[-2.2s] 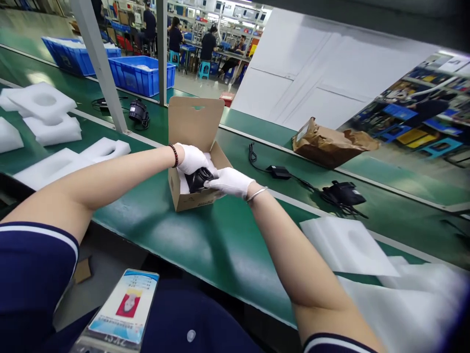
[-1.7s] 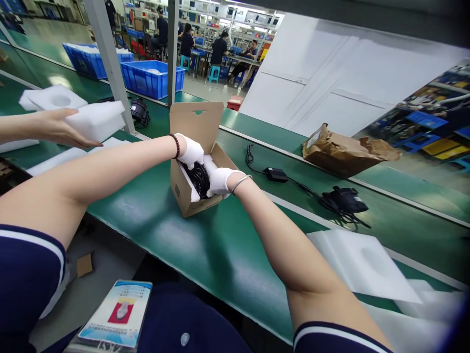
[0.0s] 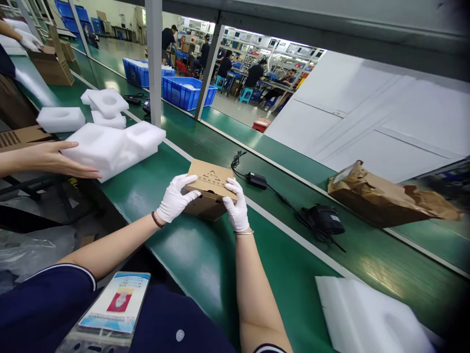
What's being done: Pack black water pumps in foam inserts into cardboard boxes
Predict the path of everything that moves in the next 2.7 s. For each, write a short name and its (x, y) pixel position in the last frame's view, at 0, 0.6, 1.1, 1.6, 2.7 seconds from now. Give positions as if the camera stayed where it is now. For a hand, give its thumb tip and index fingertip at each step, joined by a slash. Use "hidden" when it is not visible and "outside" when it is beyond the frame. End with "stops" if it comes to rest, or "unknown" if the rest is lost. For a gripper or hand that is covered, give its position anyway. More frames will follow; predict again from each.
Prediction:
brown cardboard box: (210, 188) (210, 190) (209, 187) (207, 186) (377, 240)
left hand: (199, 190)/(195, 177) (200, 209)/(194, 190) (203, 210)/(193, 190) (203, 208)/(192, 191) (369, 254)/(351, 206)
right hand: (224, 197)/(225, 187) (206, 204)/(207, 210) (204, 208)/(202, 196) (205, 207)/(200, 197) unknown

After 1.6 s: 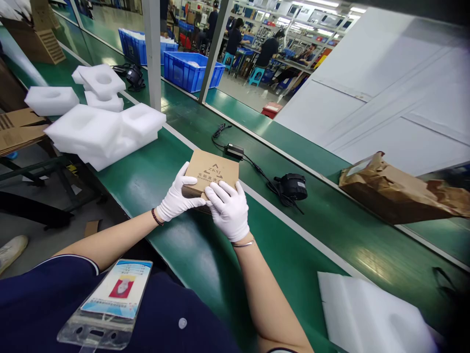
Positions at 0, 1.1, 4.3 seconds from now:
brown cardboard box: (211, 178) (381, 228) (275, 165)
left hand: (205, 202)/(194, 183) (389, 256)/(373, 202) (179, 192)/(185, 169)

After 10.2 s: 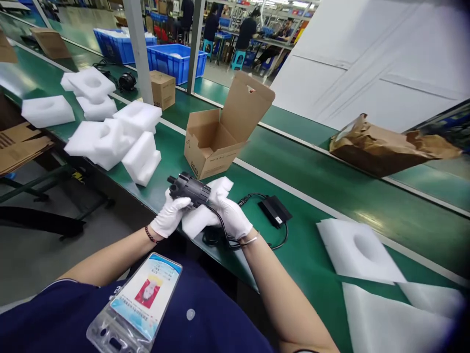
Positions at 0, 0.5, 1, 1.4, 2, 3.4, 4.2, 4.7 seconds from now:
black water pump: (191, 189) (192, 195) (183, 191) (184, 192) (190, 194) (193, 198) stops
white foam insert: (206, 208) (215, 204) (209, 193) (208, 191) (214, 189) (212, 207) stops
white foam insert: (142, 158) (142, 158) (142, 158) (168, 185) (178, 183) stops
left hand: (192, 198)/(181, 184) (207, 206)/(191, 190) (127, 131)/(130, 129) (172, 191)/(183, 176) (184, 194)/(190, 179) (237, 167)/(222, 178) (210, 183)/(209, 181) (223, 184)/(214, 180)
right hand: (216, 191)/(202, 194) (204, 189)/(209, 181) (181, 199)/(178, 198) (176, 200)/(176, 199) (182, 196)/(184, 194) (189, 190)/(199, 187) (222, 177)/(219, 178) (219, 172)/(212, 172)

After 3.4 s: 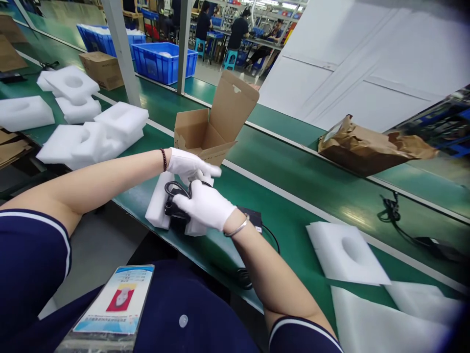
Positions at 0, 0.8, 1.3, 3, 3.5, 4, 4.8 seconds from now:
black water pump: (178, 208) (178, 207) (178, 207) hidden (188, 118) (186, 115) (178, 140)
white foam insert: (198, 216) (197, 213) (197, 213) hidden (213, 118) (205, 115) (192, 133)
white foam insert: (160, 199) (160, 199) (160, 199) hidden (176, 114) (172, 123) (168, 138)
black power adapter with cord: (252, 221) (252, 221) (252, 221) hidden (211, 158) (207, 157) (218, 162)
left hand: (221, 175)/(208, 185) (197, 190)/(197, 188) (209, 192)/(201, 187) unknown
right hand: (172, 200)/(184, 195) (208, 184)/(206, 185) (204, 179)/(199, 179) unknown

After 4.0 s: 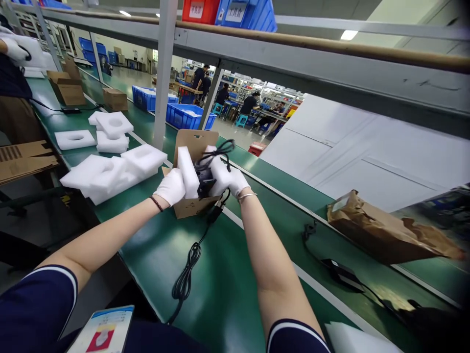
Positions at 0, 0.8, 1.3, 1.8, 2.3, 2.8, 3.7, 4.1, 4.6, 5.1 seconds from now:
brown cardboard box: (196, 184) (196, 184) (196, 184) (196, 183) (212, 210) (222, 213) stops
black water pump: (205, 179) (196, 210) (196, 210) (196, 210) (196, 210) (196, 210) (196, 210) (196, 210) (196, 210) hidden
white foam insert: (219, 172) (204, 183) (204, 183) (204, 183) (204, 183) (204, 183) (204, 183) hidden hidden hidden
white foam insert: (188, 172) (200, 224) stops
black power adapter with cord: (214, 213) (224, 214) (239, 229) (279, 182) (213, 201) (232, 236) (222, 216) (223, 216) (219, 227) (219, 225)
left hand: (189, 178)/(187, 169) (203, 223)/(206, 218) (241, 231)/(237, 226) (207, 222)/(220, 187) (213, 247)/(230, 242) (235, 269)/(233, 252) (212, 212)/(220, 215) (215, 210)/(223, 210) (209, 220)/(213, 222) (208, 221)/(227, 218)
right hand: (215, 164)/(216, 167) (214, 220)/(223, 223) (243, 258)/(246, 249) (263, 199)/(263, 187) (217, 205)/(214, 195) (202, 209)/(204, 207) (226, 225)/(227, 230) (214, 239)/(223, 251) (207, 230)/(216, 242) (219, 242)/(228, 246)

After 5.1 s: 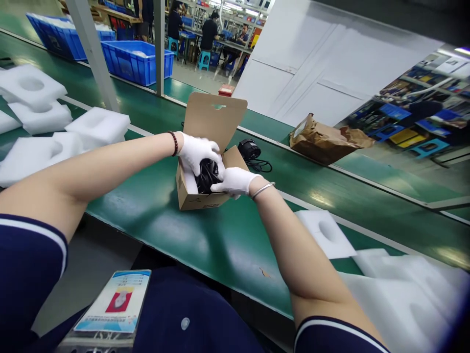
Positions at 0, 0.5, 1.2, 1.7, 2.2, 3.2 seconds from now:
brown cardboard box: (207, 167) (207, 167) (207, 167) (207, 164) (208, 178) (207, 172)
black power adapter with cord: (208, 175) (209, 175) (211, 162) (213, 168) hidden hidden
left hand: (196, 175)/(214, 167) (203, 172)/(206, 166) (210, 201)/(220, 175) (200, 197)/(217, 179) (205, 179)/(191, 158) (209, 195)/(196, 180)
right hand: (211, 189)/(220, 190) (215, 186)/(213, 162) (216, 184)/(211, 177) (221, 150)/(225, 135) (232, 186)/(226, 169) (211, 193)/(212, 195)

